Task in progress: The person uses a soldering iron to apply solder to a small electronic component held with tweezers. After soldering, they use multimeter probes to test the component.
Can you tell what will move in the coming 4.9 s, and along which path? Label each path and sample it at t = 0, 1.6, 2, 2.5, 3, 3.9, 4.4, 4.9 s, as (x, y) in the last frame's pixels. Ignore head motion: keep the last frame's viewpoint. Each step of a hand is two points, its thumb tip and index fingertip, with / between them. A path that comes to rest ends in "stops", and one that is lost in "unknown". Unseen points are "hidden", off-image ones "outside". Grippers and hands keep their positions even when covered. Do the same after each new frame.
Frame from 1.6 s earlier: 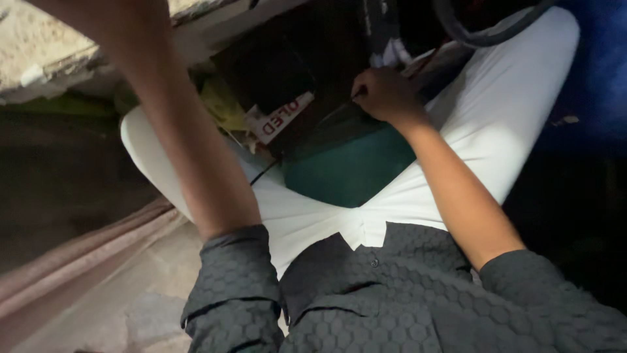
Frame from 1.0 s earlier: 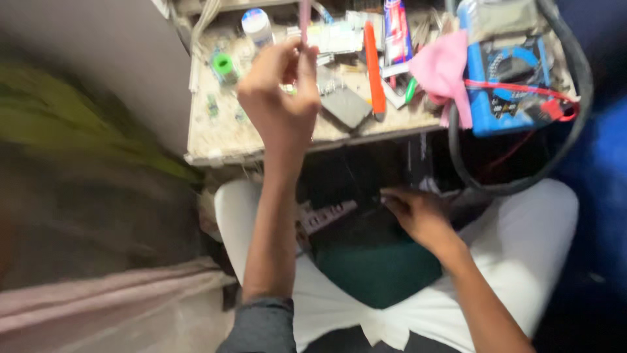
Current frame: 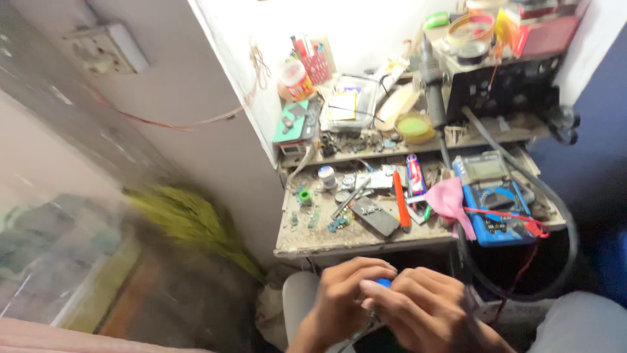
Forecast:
black multimeter probe: hidden hidden hidden hidden (481, 335) (443, 331) (417, 322) (411, 291)
red multimeter probe: hidden hidden hidden hidden hidden (455, 320) (420, 309) (429, 266)
left hand: (385, 291)/(383, 270) outside (267, 290)/(264, 288) outside outside/(484, 324) (447, 345)/(444, 327) (402, 327)/(408, 300) (401, 269)/(401, 254)
right hand: (371, 303)/(373, 285) (432, 283)/(429, 258) (436, 338)/(431, 324) (564, 249)/(567, 250) (501, 312)/(512, 313) (458, 330)/(455, 320) (427, 307)/(421, 309) (447, 267)/(446, 258)

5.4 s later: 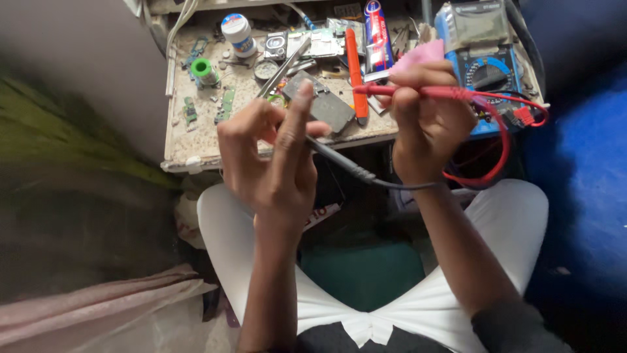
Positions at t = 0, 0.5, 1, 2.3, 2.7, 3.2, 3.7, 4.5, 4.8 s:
black multimeter probe: (328, 153) (281, 101) (283, 98) (285, 97) (285, 97) stops
red multimeter probe: (413, 91) (373, 81) (362, 89) (362, 88) (362, 87) (362, 87) (360, 88) (358, 81) (360, 73)
left hand: (317, 115)/(304, 87) (289, 80)/(282, 69) (302, 82)/(290, 80) (303, 83)/(292, 85) (303, 82)/(292, 84) (301, 81)/(292, 82) (301, 79)/(292, 81) stops
right hand: (400, 94)/(399, 83) (361, 78)/(364, 75) (351, 82)/(354, 81) (347, 83)/(350, 81) (348, 80)/(350, 79) (350, 78)/(352, 78) (347, 81)/(349, 82) (331, 80)/(345, 83) (344, 70)/(349, 68)

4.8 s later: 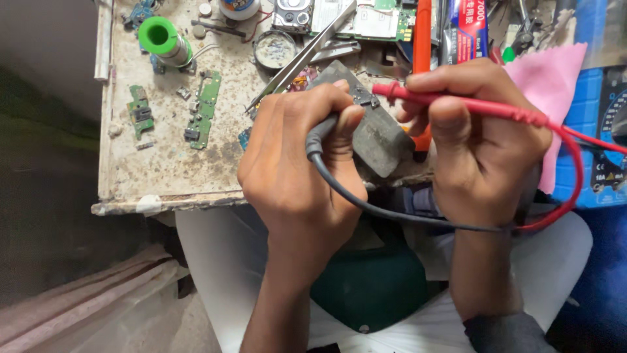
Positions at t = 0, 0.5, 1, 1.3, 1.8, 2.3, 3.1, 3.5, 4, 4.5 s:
black multimeter probe: (324, 128) (317, 159) (316, 142) (314, 137) (314, 134) (321, 137) (324, 123) stops
red multimeter probe: (458, 104) (467, 85) (460, 84) (459, 84) (460, 86) (459, 86) (462, 88) (458, 93) stops
left hand: (358, 102)/(337, 109) (351, 104)/(328, 106) (349, 102)/(327, 116) (345, 100)/(324, 112) (344, 98)/(325, 114) (355, 100)/(330, 112) (362, 101)/(337, 103) (360, 101)/(340, 109) stops
right hand: (436, 102)/(430, 81) (434, 85)/(428, 78) (424, 81)/(417, 83) (423, 81)/(414, 85) (426, 84)/(414, 82) (426, 82)/(413, 84) (428, 84)/(415, 90) (427, 90)/(413, 90) (428, 89)/(415, 91) (429, 91)/(414, 96)

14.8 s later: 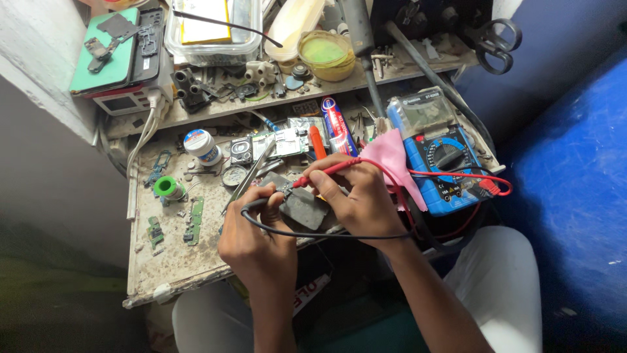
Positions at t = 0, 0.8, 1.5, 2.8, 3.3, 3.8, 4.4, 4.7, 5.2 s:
right hand: (314, 177)/(307, 178) (311, 171)/(307, 174) (309, 168)/(303, 170) stops

